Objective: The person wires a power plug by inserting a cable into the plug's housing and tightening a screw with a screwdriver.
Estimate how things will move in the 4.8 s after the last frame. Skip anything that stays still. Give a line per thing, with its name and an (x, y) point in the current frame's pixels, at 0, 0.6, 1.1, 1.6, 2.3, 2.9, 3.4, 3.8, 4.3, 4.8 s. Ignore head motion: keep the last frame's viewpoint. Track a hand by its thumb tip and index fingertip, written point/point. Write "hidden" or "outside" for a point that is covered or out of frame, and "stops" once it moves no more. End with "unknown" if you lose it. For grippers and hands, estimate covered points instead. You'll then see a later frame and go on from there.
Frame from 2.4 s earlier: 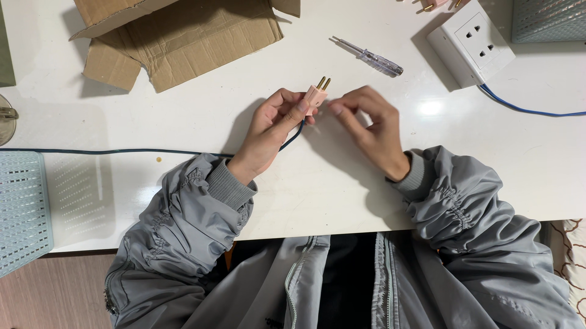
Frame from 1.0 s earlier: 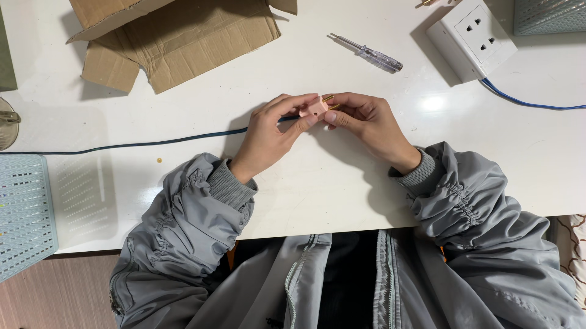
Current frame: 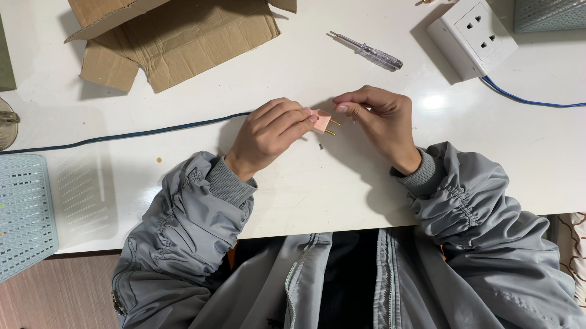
pink power plug with blue cable: (320, 122) (317, 121) (319, 126) (324, 117) (288, 78) (329, 65) (339, 79) (341, 84) (310, 52) (307, 54)
clear-handled screwdriver: (368, 52) (368, 52) (368, 52) (368, 52) (368, 52) (368, 52) (368, 52) (368, 52) (367, 52) (359, 88)
small metal screw: (321, 146) (321, 146) (321, 146) (321, 146) (321, 146) (352, 91) hidden hidden hidden hidden
left hand: (317, 116)/(312, 121) (316, 118)/(311, 128) (319, 121)/(313, 135) (317, 117)/(320, 121) (287, 85)/(281, 71) (327, 77)/(329, 67) (340, 93)/(336, 79) (340, 100)/(338, 85) (312, 67)/(308, 56) (308, 69)/(305, 57)
right hand: (335, 105)/(336, 101) (326, 121)/(321, 118) (325, 126)/(320, 119) (353, 93)/(351, 76) (326, 141)/(332, 130) (360, 90)/(360, 87) (346, 86)/(351, 83) (347, 89)/(358, 80) (365, 59)/(374, 44) (358, 93)/(363, 81)

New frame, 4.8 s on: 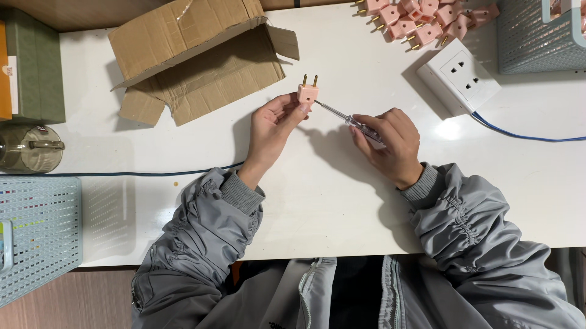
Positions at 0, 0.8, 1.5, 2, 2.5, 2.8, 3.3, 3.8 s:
pink power plug with blue cable: (307, 94) (313, 102) (314, 108) (314, 111) (315, 110) (316, 110) (314, 109) (311, 108)
clear-handled screwdriver: (353, 122) (348, 129) (349, 134) (348, 141) (349, 140) (350, 140) (350, 135) (346, 130)
left hand: (307, 107)/(306, 96) (314, 113)/(309, 105) (315, 118)/(307, 108) (312, 120)/(309, 113) (315, 119)/(311, 112) (316, 120)/(311, 112) (316, 120)/(308, 111) (309, 118)/(302, 114)
right hand: (352, 127)/(355, 118) (353, 130)/(350, 124) (352, 139)/(351, 131) (349, 141)/(347, 136) (349, 141)/(347, 136) (349, 141)/(349, 135) (350, 139)/(349, 131) (348, 135)/(354, 126)

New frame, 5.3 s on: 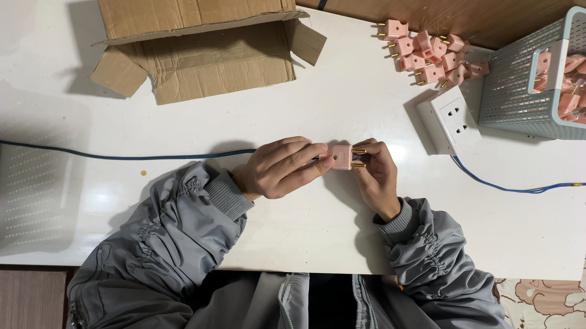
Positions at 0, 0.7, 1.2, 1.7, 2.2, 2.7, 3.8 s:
pink power plug with blue cable: (340, 157) (337, 155) (337, 156) (338, 155) (336, 155) (335, 148) (321, 117)
left hand: (326, 157)/(329, 159) (324, 154)/(326, 157) (324, 154)/(326, 157) (324, 154)/(327, 157) (323, 157)/(326, 157) (323, 149)/(325, 152) (318, 124)/(314, 114)
right hand: (353, 159)/(356, 153) (358, 158)/(348, 156) (348, 163)/(351, 156) (352, 162)/(349, 156) (352, 165)/(343, 167) (344, 166)/(349, 164) (400, 204)/(400, 201)

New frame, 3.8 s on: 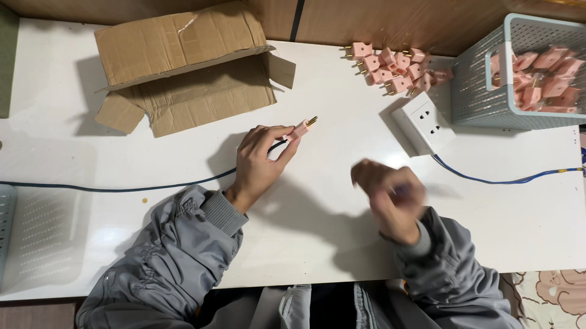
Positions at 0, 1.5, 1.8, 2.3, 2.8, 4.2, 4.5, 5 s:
clear-handled screwdriver: hidden (450, 307) (450, 309) (451, 313) outside hidden hidden hidden
right hand: (373, 198)/(375, 196) (466, 325)/(449, 328) (462, 323)/outside (449, 313)/(452, 324) (446, 318)/outside (460, 323)/outside (453, 320)/outside (453, 306)/(463, 311)

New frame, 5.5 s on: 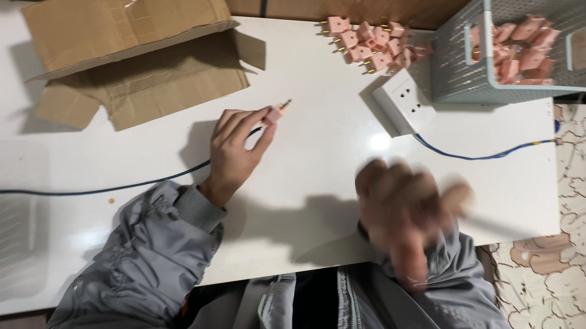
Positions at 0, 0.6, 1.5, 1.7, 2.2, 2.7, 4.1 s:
pink power plug with blue cable: (274, 115) (277, 111) (295, 136) (296, 136) (308, 121) (299, 122) (300, 125)
clear-handled screwdriver: hidden (324, 115) (323, 129) (321, 131) (330, 121) (322, 123) (323, 125)
left hand: (274, 122)/(269, 107) (269, 121)/(258, 91) (293, 140)/(294, 116) (290, 140)/(290, 114) (363, 241)/(369, 233) (363, 326)/(360, 323) outside/(432, 327)
right hand: (417, 196)/(319, 142) (321, 123)/(319, 99) (305, 144)/(305, 119) (299, 150)/(301, 121) (312, 130)/(316, 112) (305, 133)/(307, 115) (306, 136)/(308, 117)

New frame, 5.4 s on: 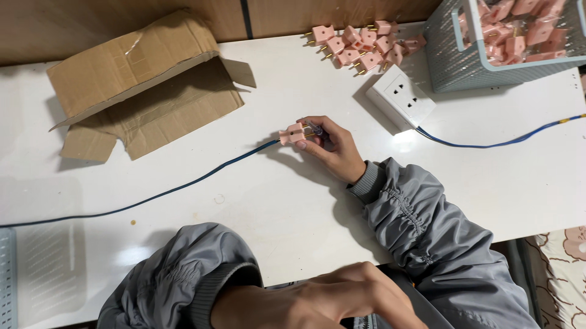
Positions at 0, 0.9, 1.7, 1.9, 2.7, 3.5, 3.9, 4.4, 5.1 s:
pink power plug with blue cable: (294, 134) (299, 132) (303, 131) (302, 131) (304, 132) (300, 134) (298, 133) (282, 116) (284, 121)
clear-handled screwdriver: (315, 129) (321, 127) (324, 125) (325, 126) (326, 128) (320, 132) (328, 124) (320, 141) (317, 146)
left hand: (340, 314)/(302, 304) (324, 302)/(314, 300) (356, 308)/(358, 310) (363, 312)/(368, 313) (392, 325)/(409, 324) (325, 187)/(330, 171) (299, 143)/(289, 119) (279, 128)/(259, 104) (285, 133)/(269, 118)
right hand: (302, 142)/(302, 123) (300, 142)/(303, 121) (303, 142)/(306, 122) (303, 142)/(306, 122) (305, 142)/(308, 121) (306, 147)/(308, 127) (310, 138)/(317, 114) (320, 148)/(322, 137) (319, 149)/(319, 143)

